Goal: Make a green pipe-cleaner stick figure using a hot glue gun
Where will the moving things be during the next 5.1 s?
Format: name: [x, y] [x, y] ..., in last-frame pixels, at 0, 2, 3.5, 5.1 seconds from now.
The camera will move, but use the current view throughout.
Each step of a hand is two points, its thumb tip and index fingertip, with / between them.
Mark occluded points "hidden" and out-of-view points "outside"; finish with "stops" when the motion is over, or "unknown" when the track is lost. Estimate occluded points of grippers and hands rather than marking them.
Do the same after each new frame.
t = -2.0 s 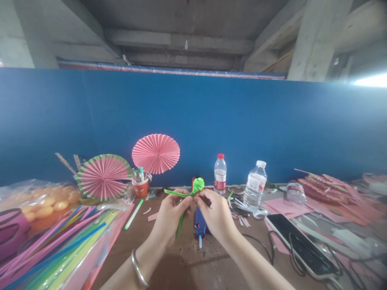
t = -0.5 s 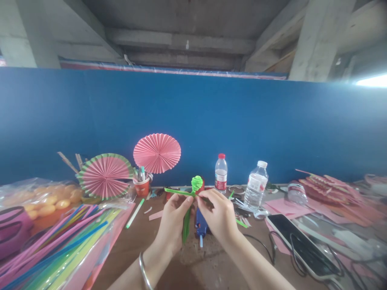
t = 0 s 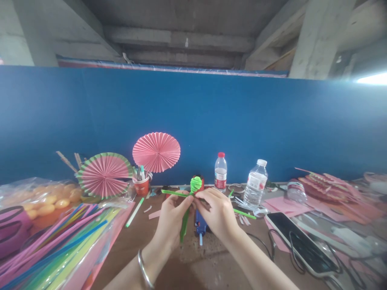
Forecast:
green pipe-cleaner stick figure: [192, 196] [167, 187] [174, 194] [154, 207]
black-handled scissors: hidden [233, 205] [191, 212] [172, 212]
green pipe-cleaner length: [241, 213] [204, 182] [214, 192] [203, 211]
left hand: [192, 195]/[191, 194] [170, 185]/[170, 188] [174, 189]/[177, 191] [159, 202]/[158, 204]
right hand: [198, 198]/[195, 198] [240, 211]/[237, 207] [184, 210]/[190, 222] [170, 212]/[177, 225]

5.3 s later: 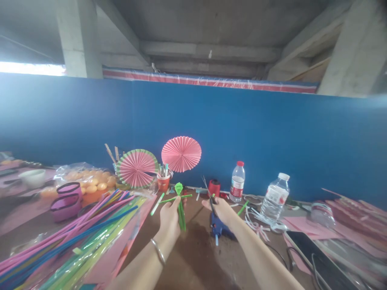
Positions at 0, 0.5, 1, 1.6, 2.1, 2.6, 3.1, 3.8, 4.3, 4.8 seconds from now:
green pipe-cleaner stick figure: [180, 200] [184, 206] [189, 209] [195, 212] [193, 212] [196, 215] [194, 213] [196, 212] stops
black-handled scissors: [211, 201] [250, 215] [254, 217] [260, 219] stops
green pipe-cleaner length: [227, 208] [227, 208] [227, 208] [227, 208] [227, 208] [227, 208] [221, 189] [197, 203] [199, 210] [202, 211]
left hand: [182, 197]/[181, 199] [187, 202]/[184, 204] [192, 206]/[189, 206] [196, 210]/[195, 212] [193, 210]/[192, 214] [197, 212]/[196, 220] [196, 210]/[194, 216] [198, 212]/[197, 214] [198, 212]/[196, 214] unknown
right hand: [204, 203]/[209, 207] [248, 219]/[252, 220] [237, 209]/[234, 207] [206, 213]/[202, 215] [226, 196]/[221, 197] [236, 214]/[236, 216] [226, 196]/[224, 199] [204, 218]/[195, 213] [205, 219]/[201, 221] [204, 219]/[197, 215]

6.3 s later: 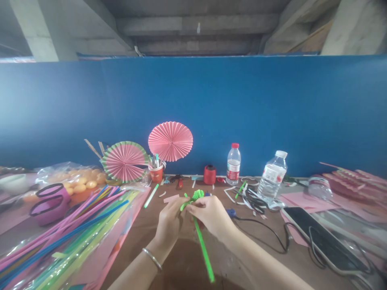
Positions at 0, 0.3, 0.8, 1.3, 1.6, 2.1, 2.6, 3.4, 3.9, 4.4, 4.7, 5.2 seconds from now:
green pipe-cleaner stick figure: [194, 201] [192, 200] [189, 198] [191, 198] [191, 202] [191, 202] [186, 205] [192, 205] [191, 205] [188, 204] [187, 203] [192, 206]
green pipe-cleaner length: [203, 244] [212, 244] [213, 249] [168, 225] [157, 209] [164, 186] [202, 205] [222, 231] [215, 255] [217, 250] [222, 239] [222, 198]
left hand: [186, 207]/[189, 200] [185, 205]/[188, 200] [183, 202]/[186, 197] [186, 203]/[187, 199] [192, 202]/[193, 202] [191, 202]/[191, 205] [192, 211]/[193, 217] [194, 204]/[192, 207] [192, 205]/[190, 210] [188, 202]/[186, 207] [187, 201]/[183, 206] [192, 207]/[188, 204]
right hand: [191, 205]/[194, 217] [196, 209]/[193, 217] [195, 212]/[193, 219] [198, 204]/[195, 194] [197, 204]/[189, 201] [203, 198]/[201, 199] [194, 204]/[193, 208] [200, 209]/[196, 211] [197, 218]/[194, 216] [200, 221]/[196, 223] [199, 215]/[200, 221] [201, 199]/[206, 199]

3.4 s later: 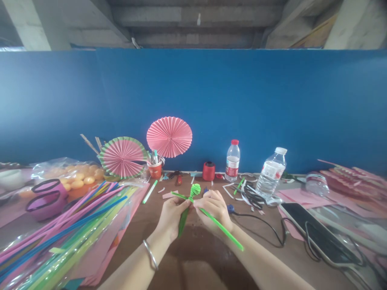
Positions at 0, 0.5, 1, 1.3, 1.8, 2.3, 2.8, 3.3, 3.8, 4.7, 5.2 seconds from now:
green pipe-cleaner stick figure: [190, 201] [189, 201] [186, 200] [185, 199] [191, 202] [190, 202] [201, 214] [186, 210] [190, 200] [190, 200] [187, 199]
green pipe-cleaner length: [220, 226] [213, 250] [215, 245] [220, 234] [221, 194] [220, 190] [213, 186] [205, 224] [213, 232] [215, 222] [215, 197]
left hand: [193, 200]/[191, 203] [191, 201]/[189, 205] [186, 198]/[185, 203] [186, 197]/[182, 202] [191, 203]/[187, 200] [190, 201]/[188, 200] [197, 218]/[198, 216] [192, 211]/[193, 207] [191, 201]/[187, 197] [190, 199]/[187, 197] [188, 199]/[187, 201]
right hand: [198, 205]/[195, 207] [196, 214]/[193, 212] [198, 216]/[194, 219] [197, 211]/[199, 216] [199, 195]/[205, 195] [201, 197]/[205, 195] [200, 203]/[203, 199] [196, 207]/[192, 211] [197, 211]/[193, 215] [198, 207]/[196, 210] [199, 197]/[199, 197]

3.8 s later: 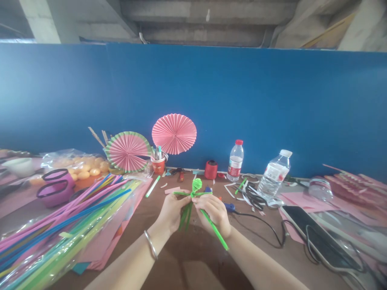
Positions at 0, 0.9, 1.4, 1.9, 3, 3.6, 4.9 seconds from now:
green pipe-cleaner stick figure: [193, 196] [193, 195] [190, 195] [184, 202] [204, 222] [204, 235] [187, 191]
green pipe-cleaner length: [214, 228] [217, 219] [217, 194] [217, 193] [210, 194] [196, 202] [202, 213]
left hand: [193, 196]/[190, 193] [192, 195]/[189, 193] [191, 195]/[190, 197] [187, 203]/[189, 201] [202, 223]/[201, 214] [199, 235]/[199, 234] [188, 193]/[184, 195]
right hand: [199, 207]/[195, 211] [200, 203]/[198, 206] [201, 194]/[201, 194] [196, 200]/[198, 199] [200, 210]/[200, 208] [194, 212]/[199, 217] [204, 207]/[197, 206]

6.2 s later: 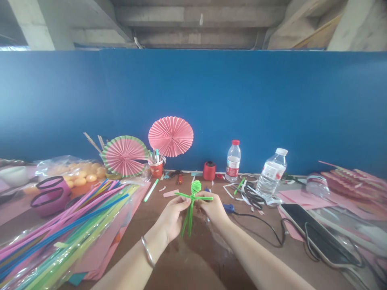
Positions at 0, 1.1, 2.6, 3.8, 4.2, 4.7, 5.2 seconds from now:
green pipe-cleaner stick figure: [193, 198] [196, 195] [184, 191] [184, 192] [185, 192] [201, 240] [189, 197]
green pipe-cleaner length: hidden [203, 225] [191, 199] [190, 200] [190, 203] [196, 230] [191, 205]
left hand: [192, 200]/[190, 202] [194, 201]/[196, 196] [185, 193]/[185, 203] [183, 195]/[182, 198] [185, 194]/[183, 201] [192, 239]/[188, 243] [189, 198]/[187, 204]
right hand: [194, 200]/[194, 201] [197, 197]/[195, 201] [192, 200]/[188, 207] [195, 205]/[192, 208] [192, 206]/[191, 212] [197, 221]/[197, 222] [195, 208]/[193, 213]

